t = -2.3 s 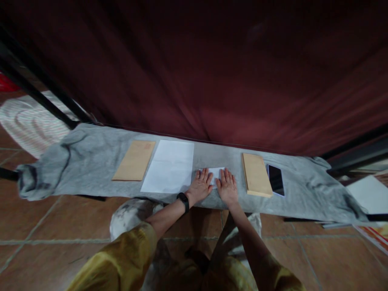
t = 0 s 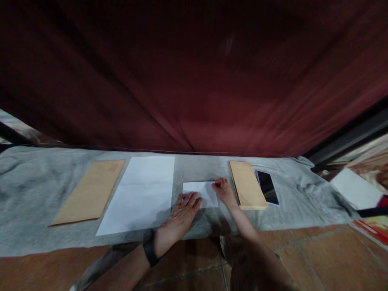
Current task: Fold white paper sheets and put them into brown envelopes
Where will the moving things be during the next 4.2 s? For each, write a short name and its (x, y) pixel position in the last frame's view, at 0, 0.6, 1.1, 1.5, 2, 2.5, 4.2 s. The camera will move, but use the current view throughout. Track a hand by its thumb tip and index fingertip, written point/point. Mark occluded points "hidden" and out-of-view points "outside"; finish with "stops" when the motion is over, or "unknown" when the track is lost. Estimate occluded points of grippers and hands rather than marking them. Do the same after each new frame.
left hand: (190, 210)/(202, 202) (205, 202)/(203, 188) (208, 204)/(207, 189) (209, 205)/(209, 189) (207, 204)/(206, 190) (207, 205)/(205, 189) (181, 193)/(179, 180)
right hand: (215, 185)/(214, 184) (215, 182)/(214, 181) (214, 181)/(213, 182) (213, 180)/(212, 177) (202, 188)/(198, 182) (204, 193)/(202, 183) (201, 198)/(200, 186)

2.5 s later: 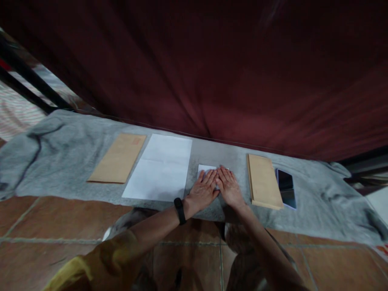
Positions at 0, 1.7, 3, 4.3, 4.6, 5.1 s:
brown envelope: (118, 158) (118, 158) hidden (175, 165) (175, 170) (159, 167)
left hand: (219, 192)/(219, 177) (195, 176)/(195, 164) unknown

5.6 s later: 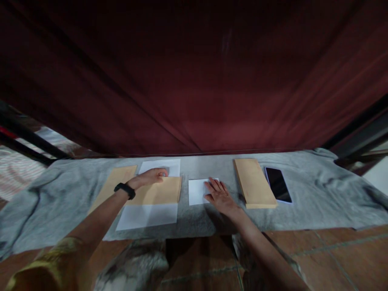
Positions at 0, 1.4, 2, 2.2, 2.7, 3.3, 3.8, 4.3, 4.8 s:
folded white paper sheet: (204, 192) (205, 191) (206, 192) (207, 191) (208, 191) (210, 190) stops
left hand: (162, 183)/(166, 178) (205, 198)/(205, 184) (206, 199)/(204, 185) (207, 199)/(205, 185) (206, 199)/(206, 184) (209, 198)/(211, 186) (211, 197)/(206, 182) (194, 187)/(195, 179) (179, 201)/(178, 178)
right hand: (207, 196)/(206, 185) (203, 193)/(202, 182) (215, 192)/(218, 180) (218, 187)/(220, 180) (220, 183)/(221, 183) (224, 185)/(224, 185) (228, 184)/(226, 183) (209, 193)/(207, 182) (208, 194)/(206, 184)

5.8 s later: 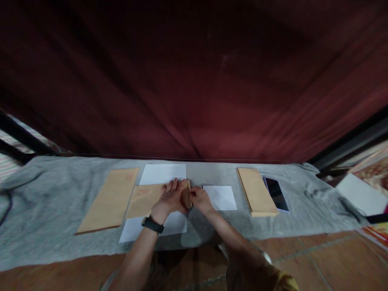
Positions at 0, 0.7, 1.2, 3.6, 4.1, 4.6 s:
brown envelope: (160, 199) (180, 190) (187, 190) (201, 196) (204, 200) (190, 191)
left hand: (183, 214)/(184, 181) (196, 206)/(201, 176) (199, 205)/(203, 176) (202, 211)/(219, 190) (202, 211)/(220, 193) (192, 201)/(202, 178)
right hand: (191, 195)/(187, 195) (199, 194)/(197, 193) unknown

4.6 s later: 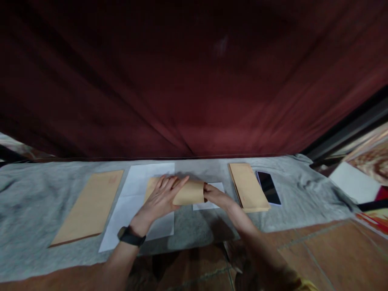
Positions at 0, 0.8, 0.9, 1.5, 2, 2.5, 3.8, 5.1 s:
folded white paper sheet: (209, 196) (209, 196) (209, 196) (211, 196) (211, 195) (209, 198) (209, 187) (204, 187)
brown envelope: (174, 192) (169, 191) (168, 192) (164, 192) (162, 192) (160, 191) (161, 190) (171, 187)
left hand: (179, 202)/(187, 178) (179, 202)/(184, 174) (178, 202)/(183, 174) (170, 206)/(176, 176) (169, 205)/(176, 176) (167, 205)/(173, 176) (169, 204)/(175, 174) (177, 202)/(185, 174)

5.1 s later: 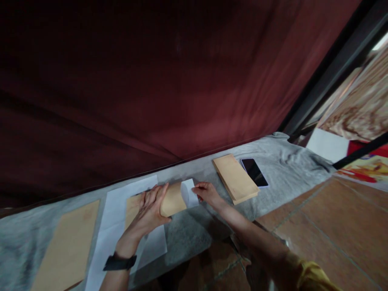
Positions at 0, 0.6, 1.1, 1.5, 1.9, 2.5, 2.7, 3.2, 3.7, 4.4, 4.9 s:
brown envelope: (156, 204) (161, 203) (161, 202) (160, 202) (161, 200) (178, 171) (182, 170) (179, 175) (178, 176) (181, 182) (190, 192)
left hand: (167, 216)/(167, 185) (171, 214)/(171, 184) (171, 213)/(171, 184) (172, 212)/(171, 183) (173, 211)/(171, 183) (179, 198)/(165, 176) (179, 190)/(171, 184) (190, 194)/(188, 193) (190, 195)/(188, 195) (185, 204)/(183, 200) (185, 213)/(179, 207)
right hand: (191, 190)/(193, 193) (189, 195)/(186, 196) (188, 195)/(186, 197) (189, 195)/(186, 193) (189, 195)/(189, 184) (197, 183)/(197, 181) (199, 184)/(201, 180) (195, 189)/(196, 184) unknown

